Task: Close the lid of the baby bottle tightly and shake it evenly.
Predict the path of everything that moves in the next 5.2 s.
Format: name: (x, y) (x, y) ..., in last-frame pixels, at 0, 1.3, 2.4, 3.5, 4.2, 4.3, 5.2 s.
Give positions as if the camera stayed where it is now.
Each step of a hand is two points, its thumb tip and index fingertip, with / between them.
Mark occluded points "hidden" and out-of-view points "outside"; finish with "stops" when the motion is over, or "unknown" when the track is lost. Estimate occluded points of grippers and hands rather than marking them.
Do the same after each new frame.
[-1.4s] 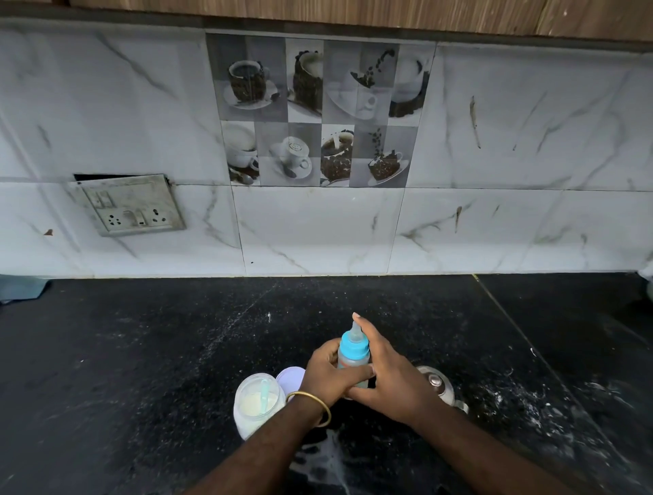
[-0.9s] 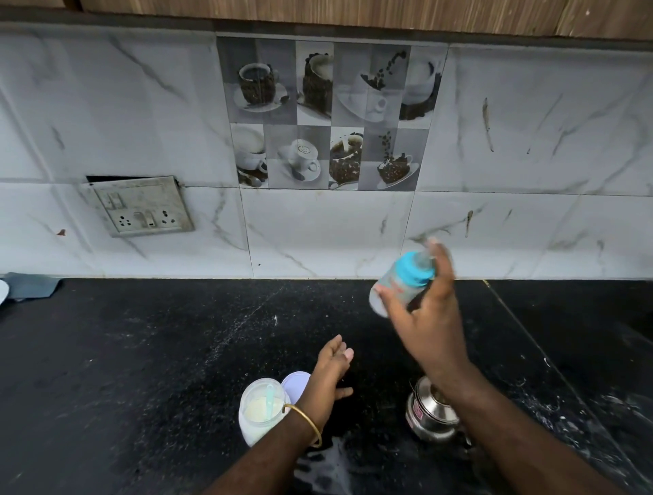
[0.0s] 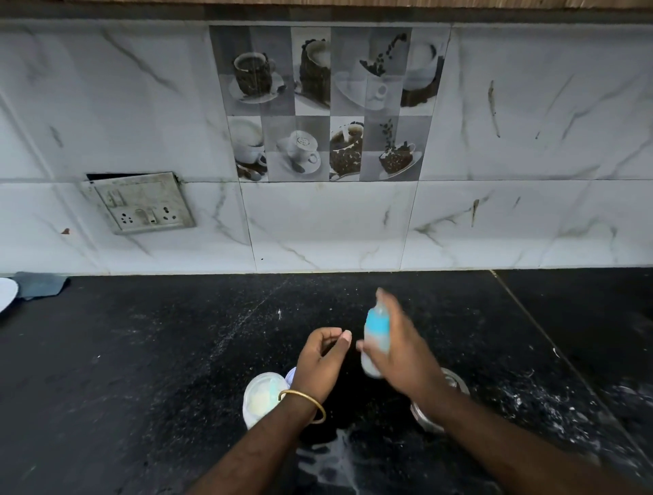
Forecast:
baby bottle with blue collar: (377, 340) (379, 339) (389, 303) (396, 295) (390, 301) (415, 274) (383, 323)
left hand: (348, 338)/(346, 334) (345, 320)/(349, 331) (337, 329)/(341, 340) (343, 342)/(346, 340) (344, 329)/(345, 333) (343, 328)/(345, 334) (344, 319)/(346, 328)
right hand: (357, 344)/(377, 287) (360, 343)/(375, 283) (376, 299)/(411, 249) (386, 289)/(431, 246) (384, 294)/(418, 251) (403, 270)/(457, 238) (374, 318)/(392, 267)

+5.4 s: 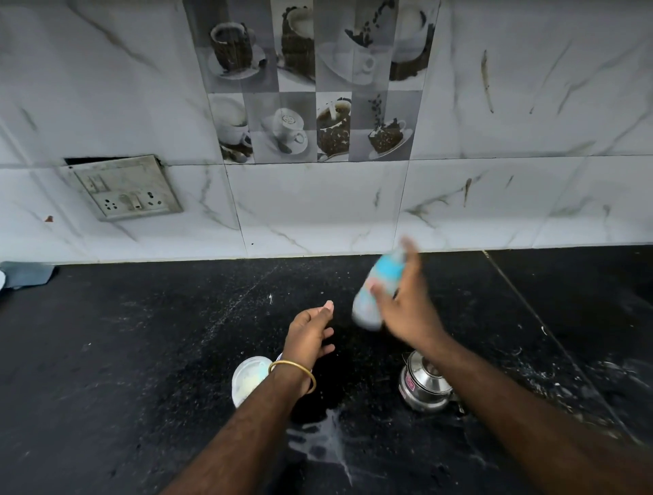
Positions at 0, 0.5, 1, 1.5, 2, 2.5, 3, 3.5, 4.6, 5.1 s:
baby bottle with blue collar: (380, 289) (365, 297) (379, 281) (363, 304) (388, 275) (369, 316) (403, 268) (367, 339) (375, 298) (374, 295)
right hand: (372, 282)/(405, 235) (363, 287)/(384, 241) (373, 276)/(410, 234) (355, 298)/(378, 247) (376, 276)/(420, 235) (359, 309)/(377, 260) (393, 270)/(440, 235) (356, 333)/(362, 282) (372, 293)/(398, 247) (376, 291)/(400, 247)

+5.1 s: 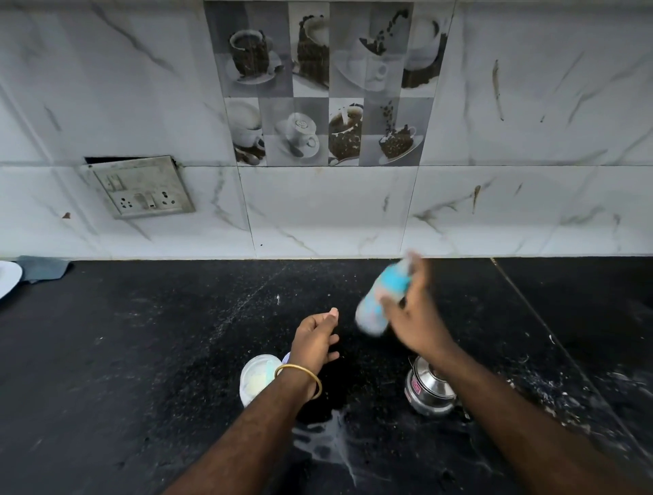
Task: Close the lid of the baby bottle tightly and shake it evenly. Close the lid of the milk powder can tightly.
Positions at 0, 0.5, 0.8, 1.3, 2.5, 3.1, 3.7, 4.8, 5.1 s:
baby bottle with blue collar: (383, 297) (378, 300) (375, 325) (417, 258) (381, 331) (387, 306) (417, 266) (377, 332) (370, 344)
right hand: (384, 292)/(409, 250) (373, 294)/(399, 251) (366, 320)/(380, 273) (409, 262)/(455, 234) (371, 325)/(376, 279) (389, 299)/(415, 264) (413, 271)/(455, 242) (372, 336)/(392, 287) (368, 350)/(384, 301)

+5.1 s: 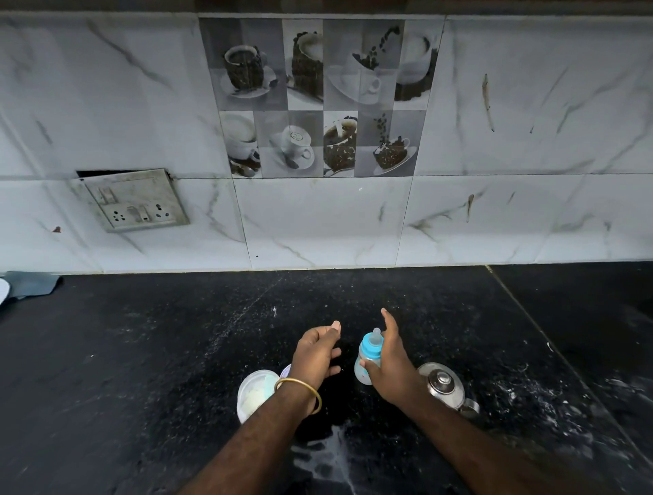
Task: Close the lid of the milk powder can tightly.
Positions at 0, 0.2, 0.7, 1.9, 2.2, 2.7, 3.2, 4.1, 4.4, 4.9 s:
clear milk powder jar: (256, 394) (256, 394) (256, 394) (244, 408) (255, 402) (253, 403) (251, 408) (249, 407) (246, 408) (242, 406)
round lavender jar lid: (287, 371) (287, 371) (287, 371) (276, 361) (271, 354) (243, 382) (231, 392) (234, 384) stops
left hand: (336, 323)/(339, 332) (335, 325)/(338, 333) (292, 296)/(300, 304) (281, 436)/(247, 383) (285, 422)/(264, 378) (282, 415)/(269, 369) (282, 417)/(269, 369) (282, 420)/(270, 367) (277, 420)/(267, 370) (282, 416)/(266, 367)
right hand: (367, 363)/(383, 312) (365, 367)/(380, 316) (339, 359)/(344, 298) (284, 379)/(289, 342) (286, 358)/(301, 344) (272, 402)/(272, 359) (281, 399)/(251, 375) (250, 402)/(270, 353) (254, 404)/(263, 356) (246, 395)/(270, 352)

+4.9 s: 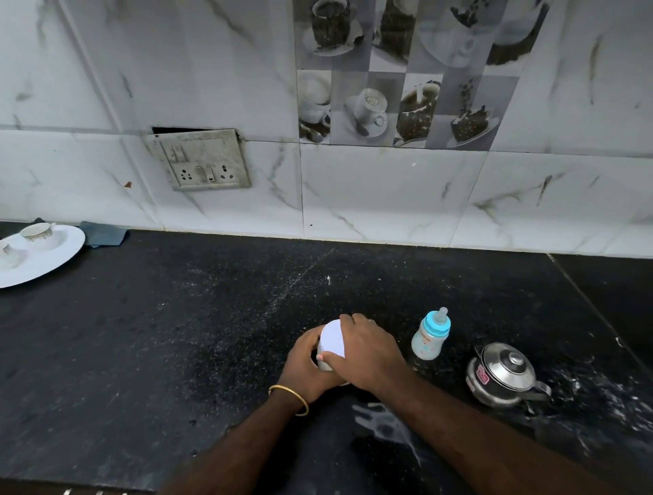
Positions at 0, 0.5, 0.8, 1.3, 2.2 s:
clear milk powder jar: (329, 360) (352, 356) stops
round lavender jar lid: (335, 339) (350, 338) stops
left hand: (354, 376)/(337, 329) (368, 376)/(344, 328) (375, 376)/(350, 330) (370, 376)/(347, 331) (369, 375)/(344, 332)
right hand: (321, 352)/(341, 315) (482, 378)/(485, 323) (500, 386)/(495, 334) (473, 367)/(500, 343) (469, 368)/(494, 343)

